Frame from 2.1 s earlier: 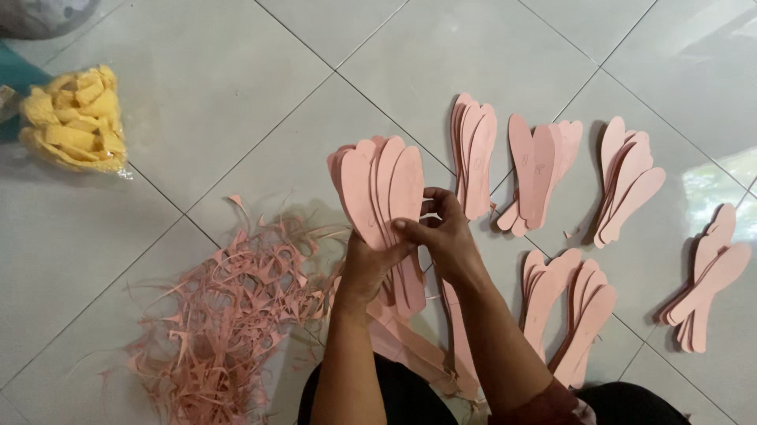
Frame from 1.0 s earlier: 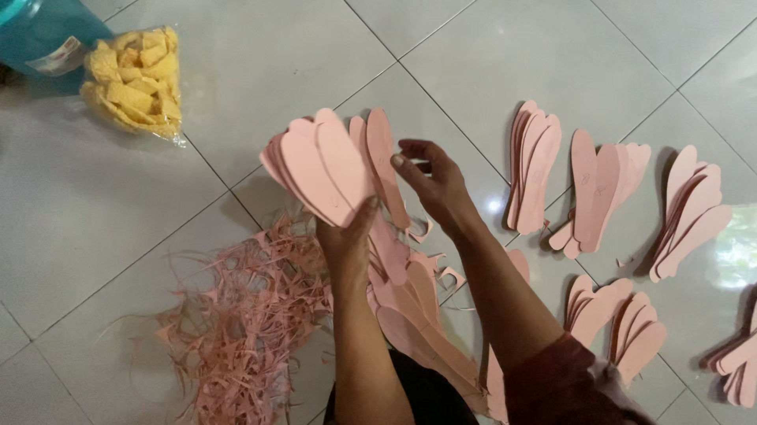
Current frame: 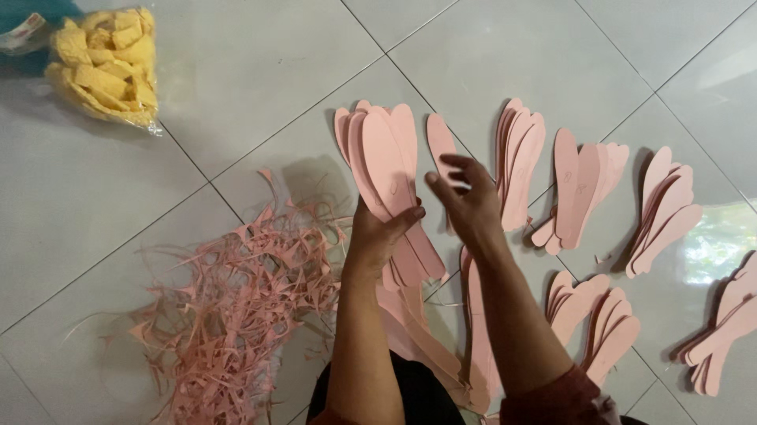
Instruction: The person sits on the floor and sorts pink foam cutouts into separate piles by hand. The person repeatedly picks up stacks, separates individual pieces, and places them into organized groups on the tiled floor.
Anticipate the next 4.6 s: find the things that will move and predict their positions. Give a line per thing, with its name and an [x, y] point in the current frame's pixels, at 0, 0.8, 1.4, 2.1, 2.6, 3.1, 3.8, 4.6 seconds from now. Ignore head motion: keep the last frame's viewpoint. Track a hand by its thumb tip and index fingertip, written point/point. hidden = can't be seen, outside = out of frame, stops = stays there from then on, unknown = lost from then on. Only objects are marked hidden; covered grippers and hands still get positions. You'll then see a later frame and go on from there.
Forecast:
stack of pink foam insoles: [390, 191] [374, 188] [309, 178] [383, 178] [372, 179] [368, 182] [327, 184] [416, 196]
pink foam insole: hidden [416, 178] [404, 165] [452, 174] [447, 172] [447, 172] [447, 172] hidden
pink foam insole: hidden hidden hidden [391, 175] [391, 179] [419, 175] [383, 173] [383, 173]
left hand: [420, 212]/[398, 178] [400, 202]/[385, 180] [337, 190]/[303, 179] [406, 195]/[398, 175] [407, 201]/[387, 182] [398, 196]/[381, 175] [332, 191]/[313, 171] [429, 215]/[422, 191]
right hand: [432, 178]/[447, 160] [414, 209]/[410, 212] [414, 194]/[408, 199] [447, 206]/[447, 203] [421, 219]/[439, 193] [421, 222]/[419, 219] [395, 210]/[407, 191] [456, 228]/[453, 224]

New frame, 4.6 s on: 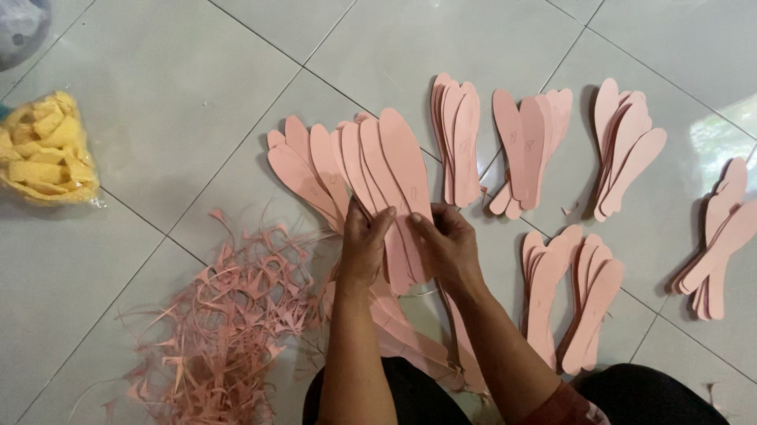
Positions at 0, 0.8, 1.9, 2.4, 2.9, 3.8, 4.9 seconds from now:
stack of pink foam insoles: [374, 195] [358, 195] [350, 191] [327, 196] [348, 196] [348, 194] [331, 192]
pink foam insole: hidden hidden [406, 181] [407, 163] hidden hidden hidden
pink foam insole: hidden hidden [361, 188] [352, 183] [416, 158] stops
pink foam insole: hidden hidden hidden hidden [377, 189] [388, 186] [402, 160]
left hand: [390, 210]/[380, 188] [371, 205]/[364, 189] [371, 200]/[346, 187] [358, 195]/[335, 181] [377, 200]/[363, 182] [372, 198]/[354, 188] [353, 200]/[337, 188]
right hand: [417, 216]/[416, 212] [399, 208]/[402, 203] [408, 205]/[408, 213] [370, 213]/[372, 203] [391, 221]/[401, 199] [387, 215]/[384, 220] [368, 221]/[376, 217]

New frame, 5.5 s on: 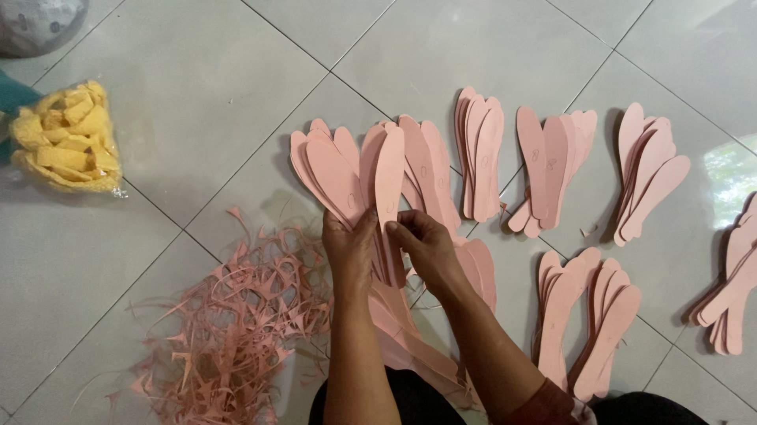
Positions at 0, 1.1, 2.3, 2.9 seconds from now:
pink foam insole: [389, 201] [385, 188] [431, 171] hidden
pink foam insole: hidden hidden [385, 199] [425, 173]
left hand: [372, 206]/[355, 194] [364, 200]/[367, 196] [362, 198]/[372, 211] [340, 198]/[311, 191]
right hand: [391, 223]/[389, 224] [391, 218]/[392, 215] [403, 229]/[405, 222] [444, 261]/[446, 248]

